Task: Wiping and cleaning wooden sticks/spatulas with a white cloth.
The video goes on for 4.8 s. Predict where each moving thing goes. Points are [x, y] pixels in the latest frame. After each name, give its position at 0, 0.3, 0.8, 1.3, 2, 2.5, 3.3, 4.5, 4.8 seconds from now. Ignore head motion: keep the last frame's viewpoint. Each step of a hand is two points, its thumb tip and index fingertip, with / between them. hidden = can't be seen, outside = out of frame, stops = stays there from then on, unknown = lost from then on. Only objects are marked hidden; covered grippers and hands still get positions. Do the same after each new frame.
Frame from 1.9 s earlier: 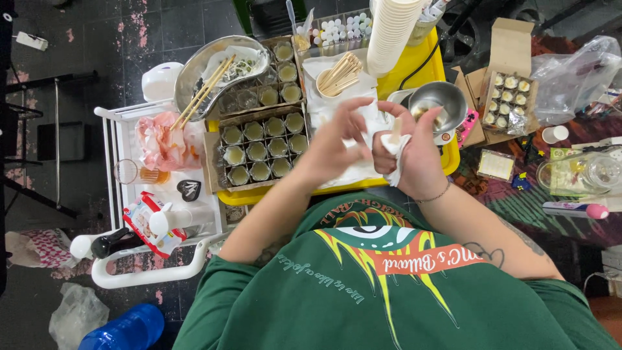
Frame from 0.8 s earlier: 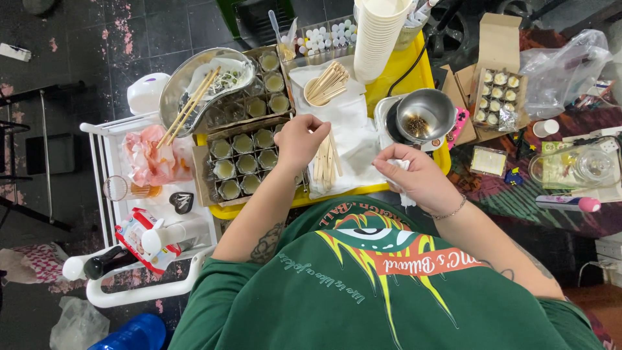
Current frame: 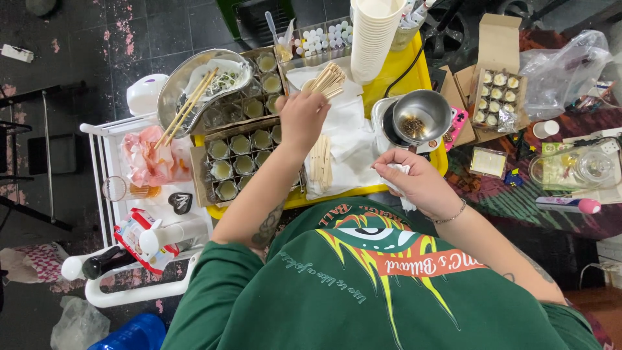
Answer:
white cloth: [400, 179] [401, 180] [400, 179] [373, 175] [370, 161] [390, 156] [362, 183] [385, 181] [386, 181]
flat wooden stick: hidden hidden [329, 82] [326, 121] [367, 181] [388, 155] [350, 161] hidden hidden
left hand: [328, 107]/[322, 105] [341, 94]/[340, 79] [323, 85]/[322, 81] [303, 89]/[302, 81] [354, 154]/[360, 136] [373, 187]/[368, 187] [344, 146]/[345, 145] [330, 90]/[331, 85] [313, 84]/[314, 88]
right hand: [379, 169]/[376, 169] [382, 167]/[378, 168] [382, 166]/[378, 167] [359, 158]/[349, 144] [368, 125]/[354, 140] [425, 106]/[389, 103] [374, 141]/[336, 149] [379, 169]/[373, 145] [380, 168]/[375, 145]

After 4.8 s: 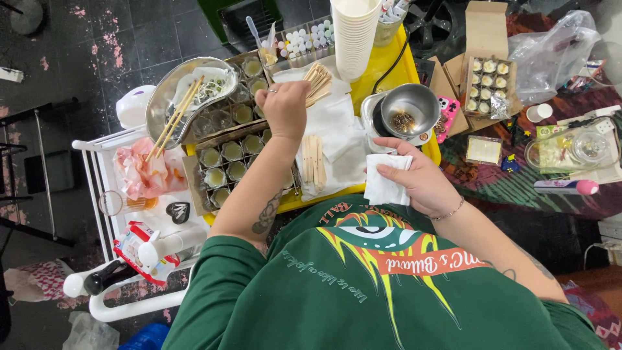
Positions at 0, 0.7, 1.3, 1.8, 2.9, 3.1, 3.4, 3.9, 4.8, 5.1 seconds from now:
white cloth: [387, 180] [360, 173] [384, 151] [394, 143] [372, 183] [381, 184] [389, 182] [389, 182] [386, 181] [375, 179]
flat wooden stick: [319, 94] [346, 154] [385, 130] [384, 153] [332, 140] [318, 146] hidden hidden hidden hidden
flat wooden stick: hidden hidden hidden hidden hidden hidden hidden hidden [308, 85] [302, 102]
left hand: [307, 86]/[308, 89] [339, 134]/[339, 129] [348, 157]/[349, 139] [366, 188]/[365, 191] [319, 121]/[319, 121] [312, 121]/[309, 122] [317, 134]/[307, 128] [334, 95]/[343, 71] [302, 79]/[294, 84] [289, 80]/[279, 84]
right hand: [380, 167]/[373, 143] [354, 138]/[336, 151] [391, 105]/[363, 118] [411, 101]/[387, 103] [387, 143]/[345, 155] [386, 148]/[355, 156] [396, 149]/[366, 156] [403, 145]/[364, 159] [399, 140]/[360, 160] [366, 174]/[360, 145]

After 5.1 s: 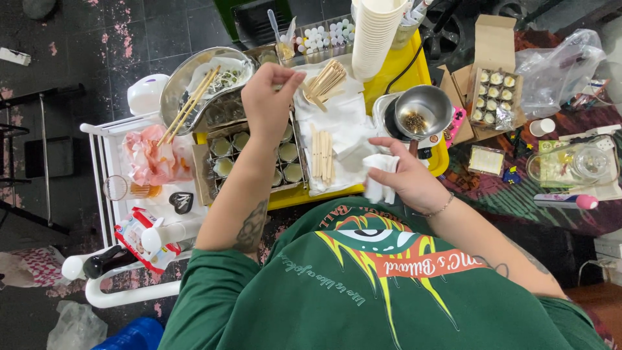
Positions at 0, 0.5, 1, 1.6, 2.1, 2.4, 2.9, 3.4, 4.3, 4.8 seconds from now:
white cloth: [380, 178] [357, 177] [367, 180] [383, 160] [357, 181] [357, 186] [376, 178] [380, 174] [382, 174] [384, 172]
flat wooden stick: [313, 96] [355, 170] [359, 169] [384, 154] [355, 165] [342, 150] [329, 160] hidden hidden hidden
left hand: [301, 73]/[291, 76] [352, 142]/[347, 139] [351, 160]/[352, 158] [361, 191]/[362, 198] [347, 164]/[350, 147] [330, 130]/[332, 126] [330, 138]/[325, 133] [326, 94]/[331, 75] [316, 88]/[325, 82] [304, 77]/[306, 74]
right hand: [372, 172]/[368, 143] [359, 147]/[346, 149] [359, 147]/[356, 164] [412, 120]/[386, 117] [386, 142]/[339, 148] [379, 148]/[338, 156] [399, 137]/[356, 150] [402, 133]/[355, 147] stops

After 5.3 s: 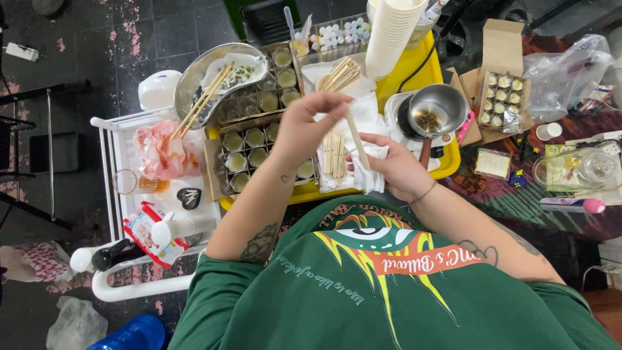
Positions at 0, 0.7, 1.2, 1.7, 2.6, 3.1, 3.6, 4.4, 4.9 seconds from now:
white cloth: [369, 169] [374, 169] [386, 161] [362, 182] [387, 173] [392, 164] [396, 162] [403, 160] [404, 159]
flat wooden stick: [357, 139] [376, 145] [389, 149] [358, 165] [346, 145] [348, 141] [360, 176] [360, 166] [359, 167]
left hand: [343, 108]/[347, 101] [352, 147]/[359, 134] [369, 189]/[368, 191] [357, 150]/[356, 146] [332, 122]/[334, 110] [328, 119]/[326, 104] [361, 181]/[373, 154] [363, 173]/[358, 165] [361, 173]/[357, 165]
right hand: [362, 155]/[354, 136] [376, 139]/[356, 138] [419, 120]/[380, 120] [388, 141]/[343, 151] [364, 171]/[365, 169] [366, 167]/[367, 158] [387, 163]/[373, 162] [378, 162]/[377, 160] [379, 161]/[375, 158]

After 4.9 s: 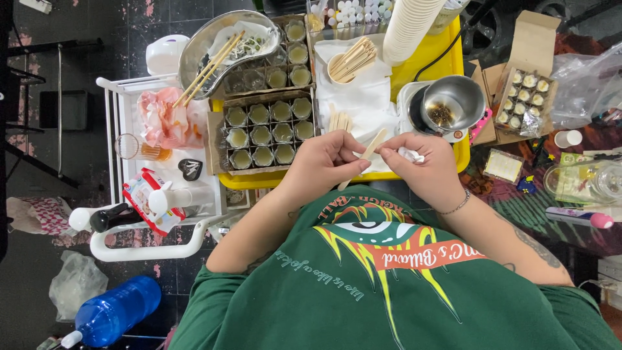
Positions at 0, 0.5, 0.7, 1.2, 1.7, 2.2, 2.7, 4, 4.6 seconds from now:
white cloth: [411, 156] [410, 156] [412, 155] [416, 153] [422, 153] [417, 150] [412, 159] [422, 155] [417, 169]
left hand: [365, 165]/[362, 156] [365, 166]/[361, 158] [365, 165]/[361, 158] [365, 166]/[361, 159] [365, 166]/[361, 159] [367, 165]/[362, 160] [365, 163]/[362, 159] [368, 166]/[363, 161] [356, 151]/[352, 146]
right hand: [386, 155]/[382, 151] [384, 155]/[381, 150] [386, 155]/[384, 152] [387, 151]/[383, 148] [393, 148]/[387, 146] [391, 148]/[388, 146] [387, 160]/[389, 155] [400, 150]/[396, 149] [407, 163]/[410, 164]

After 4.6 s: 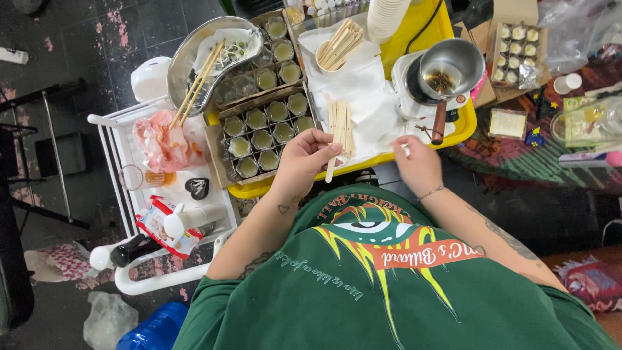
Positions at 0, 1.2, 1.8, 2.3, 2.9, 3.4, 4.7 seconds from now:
white cloth: [405, 150] [404, 152] [402, 157] [409, 155] [404, 145] [390, 150] [384, 154]
flat wooden stick: [333, 156] [369, 165] [366, 166] [379, 172] [356, 130] hidden hidden
left hand: [336, 146]/[331, 142] [369, 166]/[366, 162] [367, 168]/[363, 165] [381, 176]/[377, 171] [354, 132]/[348, 108] [354, 155]/[349, 153] [180, 114]/[172, 111]
right hand: [394, 146]/[397, 146] [384, 148]/[382, 151] [383, 154]/[381, 152] [393, 149]/[391, 151] [390, 144]/[387, 143] [374, 151]/[374, 151] [367, 149]/[363, 152]

